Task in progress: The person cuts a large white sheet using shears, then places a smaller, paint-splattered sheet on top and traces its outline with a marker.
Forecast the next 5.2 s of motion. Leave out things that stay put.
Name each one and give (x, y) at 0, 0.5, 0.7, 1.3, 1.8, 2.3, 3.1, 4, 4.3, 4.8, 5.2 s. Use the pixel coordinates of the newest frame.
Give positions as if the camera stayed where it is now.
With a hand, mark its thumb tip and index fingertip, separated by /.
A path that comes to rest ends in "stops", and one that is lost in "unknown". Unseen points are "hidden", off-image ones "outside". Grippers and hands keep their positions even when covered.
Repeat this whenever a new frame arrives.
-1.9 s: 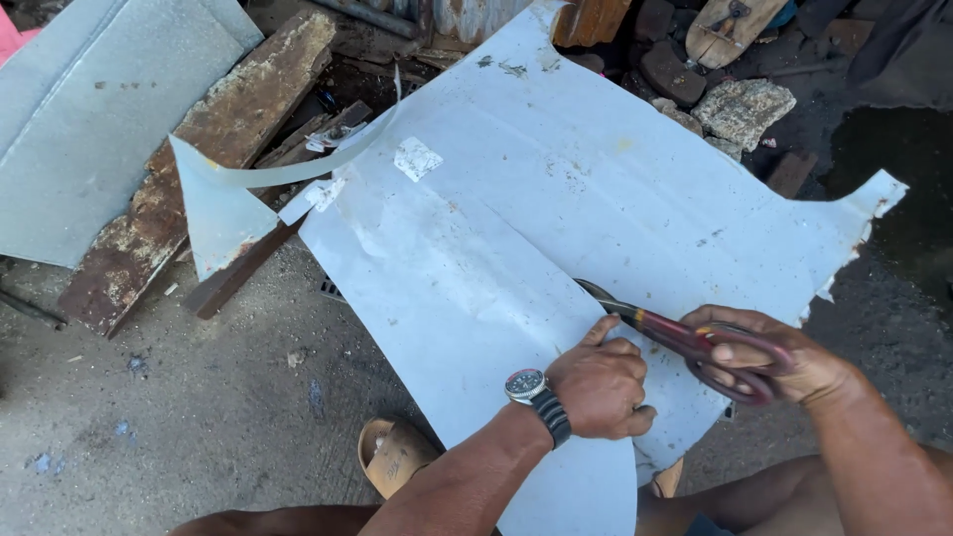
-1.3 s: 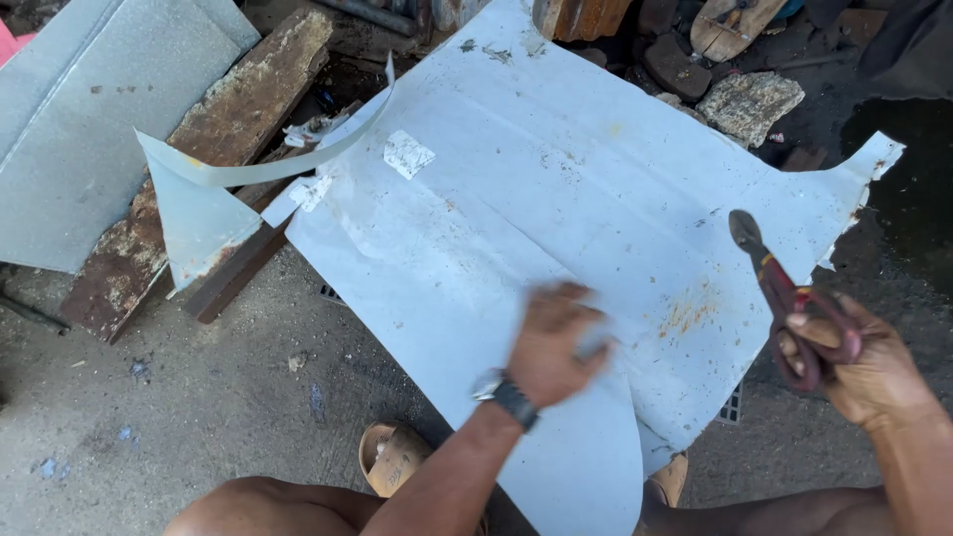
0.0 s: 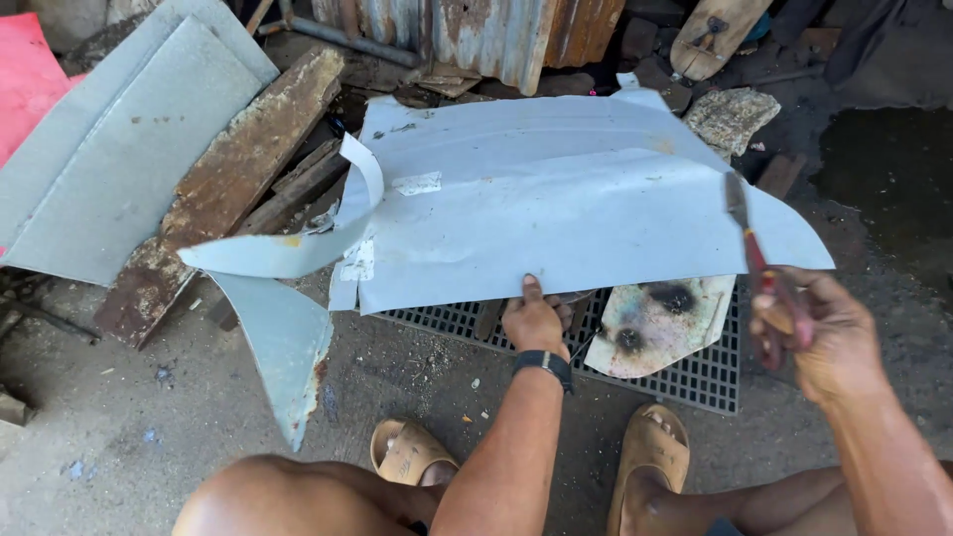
large white metal sheet: (558, 201) (536, 194) (527, 191) (530, 185) (523, 189) (522, 186) (528, 195) (523, 185) (504, 184) (499, 178) (511, 179)
red-handled shears: (761, 271) (644, 268) (641, 272) (638, 265) (643, 269) (638, 267) (655, 257) (529, 416) (523, 427) (507, 400) (505, 422)
left hand: (527, 278)/(542, 283) (511, 342)/(507, 323) (284, 287)/(187, 275) (357, 269)/(355, 193) (77, 285)/(80, 293) (121, 276)/(74, 273) (377, 398)/(395, 427) (438, 442)/(423, 410) (413, 406)/(397, 446) (419, 395)/(407, 398) (430, 406)/(429, 418)
right hand: (756, 297)/(767, 274) (644, 306)/(654, 263) (643, 307)/(655, 261) (638, 301)/(654, 255) (638, 304)/(656, 256) (636, 306)/(655, 258) (660, 294)/(667, 251) (545, 438)/(520, 419) (550, 438)/(524, 428) (524, 430)/(495, 412) (513, 453)/(501, 412)

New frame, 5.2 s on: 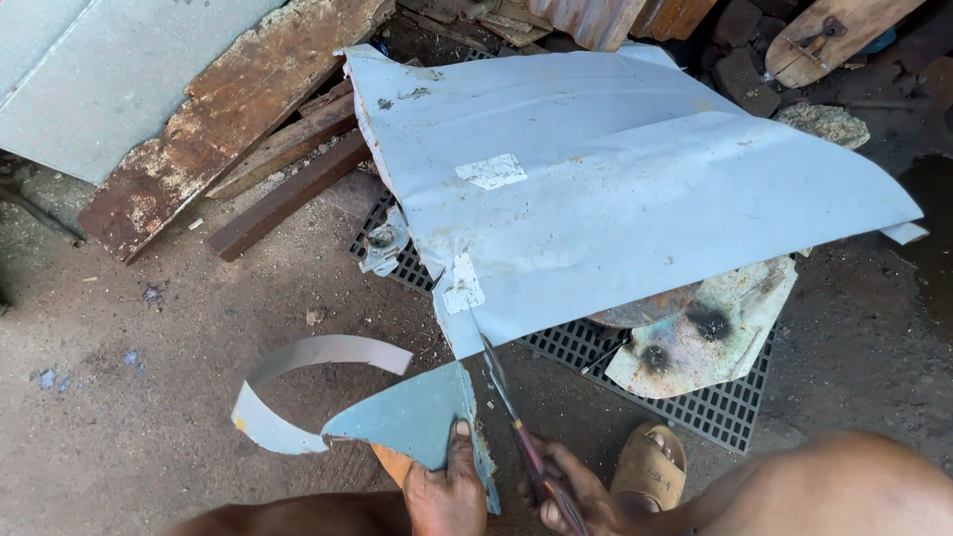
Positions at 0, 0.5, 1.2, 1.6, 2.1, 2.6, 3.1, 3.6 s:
large white metal sheet: (603, 182) (603, 180) (598, 176) (596, 174) (598, 185) (601, 198) (618, 187) (692, 214)
red-handled shears: (526, 442) (522, 435) (533, 431) (528, 423) (547, 486) (552, 448) stops
left hand: (460, 425)/(451, 431) (462, 431)/(443, 439) (460, 420)/(450, 436) (458, 420)/(450, 427) (452, 422)/(432, 418) (452, 418)/(453, 413) (443, 418)/(444, 415) (473, 381)/(444, 387)
right hand: (545, 497)/(530, 439) (558, 483)/(543, 446) (565, 474)/(519, 442) (555, 467)/(514, 431) (573, 530)/(555, 487) (588, 447)/(570, 448) (761, 228)/(767, 228) (812, 311)/(805, 313)

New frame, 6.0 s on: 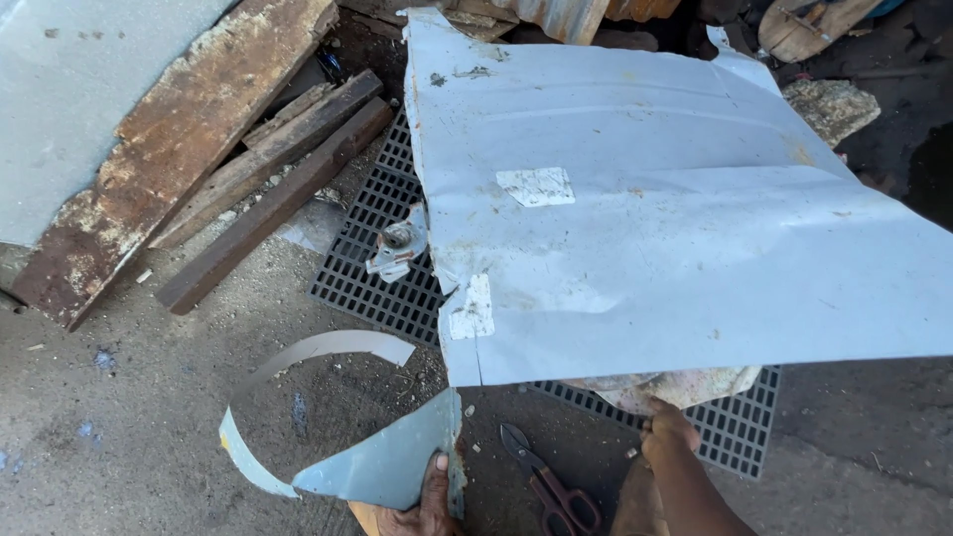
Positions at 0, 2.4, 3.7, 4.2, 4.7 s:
large white metal sheet: (648, 216) (614, 164) stops
paint-splattered sheet: (673, 387) (770, 308) (741, 311) (742, 314) (749, 319)
left hand: (442, 458)/(386, 466) (432, 461)/(441, 428) (438, 449)/(421, 451) (426, 482)/(373, 464) (527, 368)/(509, 376)
right hand: (654, 408)/(658, 415) outside (658, 365)/(611, 344) (652, 364)/(599, 347) (648, 374)/(607, 353)

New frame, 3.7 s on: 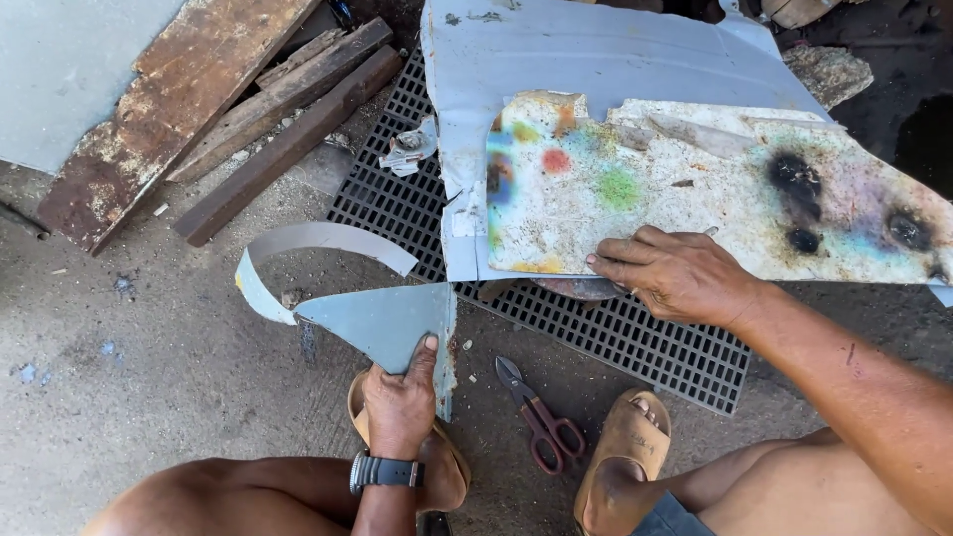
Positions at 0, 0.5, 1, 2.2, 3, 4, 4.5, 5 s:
large white metal sheet: (610, 89) (608, 83) (608, 83) (643, 74) (632, 74) (618, 78) stops
left hand: (434, 344)/(418, 353) (424, 358)/(377, 347) (516, 266)/(501, 285) (510, 259)/(472, 247) (504, 264)/(469, 247) (520, 266)/(471, 244) stops
right hand: (636, 283)/(595, 262) (630, 279)/(584, 264) (625, 281)/(590, 265) outside (944, 284)/outside stops

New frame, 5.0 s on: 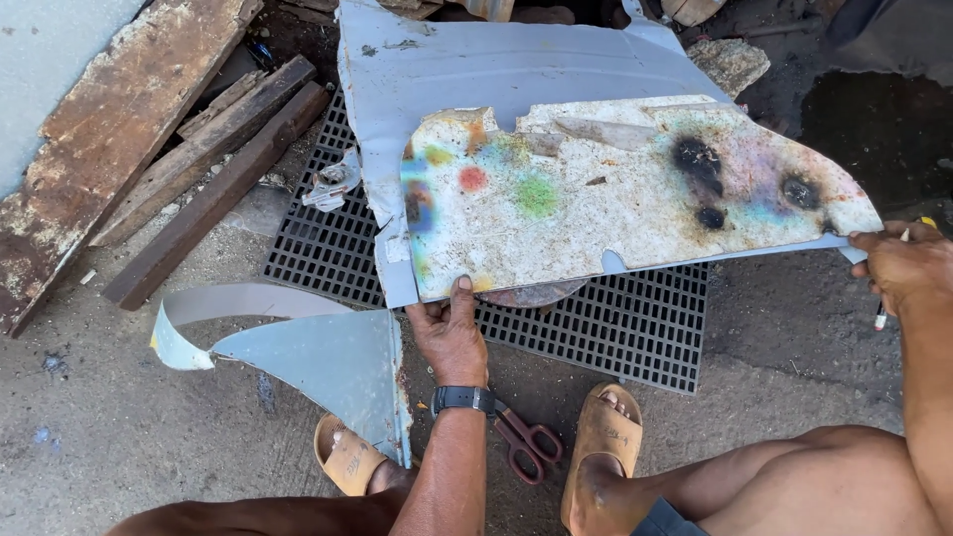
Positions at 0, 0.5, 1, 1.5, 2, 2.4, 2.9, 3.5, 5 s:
black marker: (889, 286) (890, 285) (888, 289) (889, 295) (888, 293) (895, 295) (885, 169) (472, 168) (437, 193)
left hand: (463, 285)/(408, 272) (464, 285)/(410, 273) (460, 287)/(412, 270) (453, 290)/(406, 274) (454, 289)/(417, 272) (454, 287)/(422, 272) (458, 273)/(432, 268) (471, 271)/(450, 266) (449, 216)/(436, 208)
right hand: (854, 236)/(881, 230) (851, 238)/(878, 231) (848, 241)/(878, 234) (851, 245)/(877, 237) (851, 244)/(874, 241) (856, 243)/(881, 239) (910, 135)/(900, 97) (509, 150)/(481, 165) (436, 226)/(417, 187)

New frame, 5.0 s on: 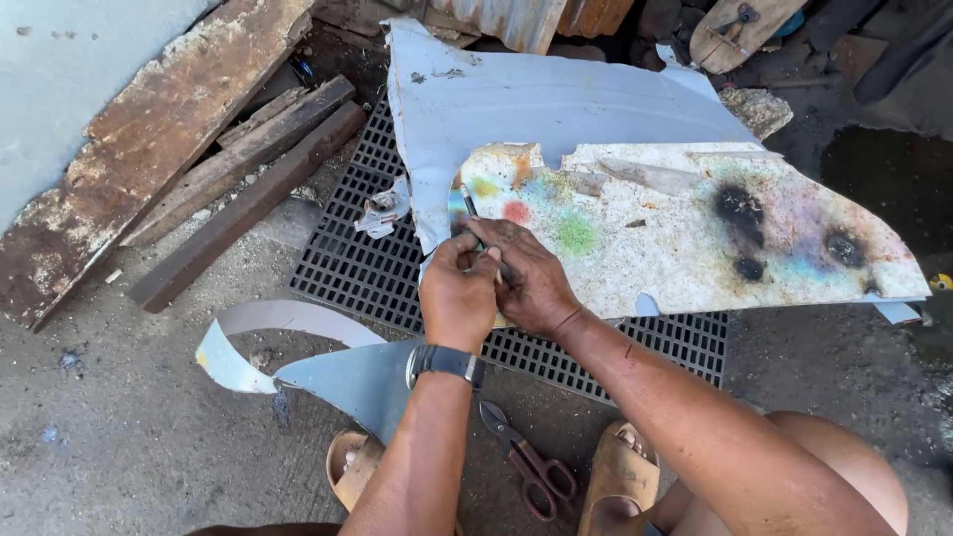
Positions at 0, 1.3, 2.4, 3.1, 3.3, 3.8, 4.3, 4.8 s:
black marker: (478, 223) (414, 168) (431, 214) (444, 261) (444, 278) (409, 183) (419, 176) (420, 176)
left hand: (487, 246)/(472, 236) (427, 199)/(417, 192) (441, 211)/(431, 200) (452, 267)/(444, 257) (453, 281)/(446, 276) (430, 192)/(421, 187) (435, 177)/(424, 176) (437, 177)/(428, 177)
right hand: (476, 256)/(462, 218) (457, 277)/(457, 242) (457, 274)/(460, 245) (461, 277)/(464, 248) (463, 276)/(464, 247) (465, 277)/(465, 239) (457, 255)/(469, 208) (472, 240)/(468, 200)

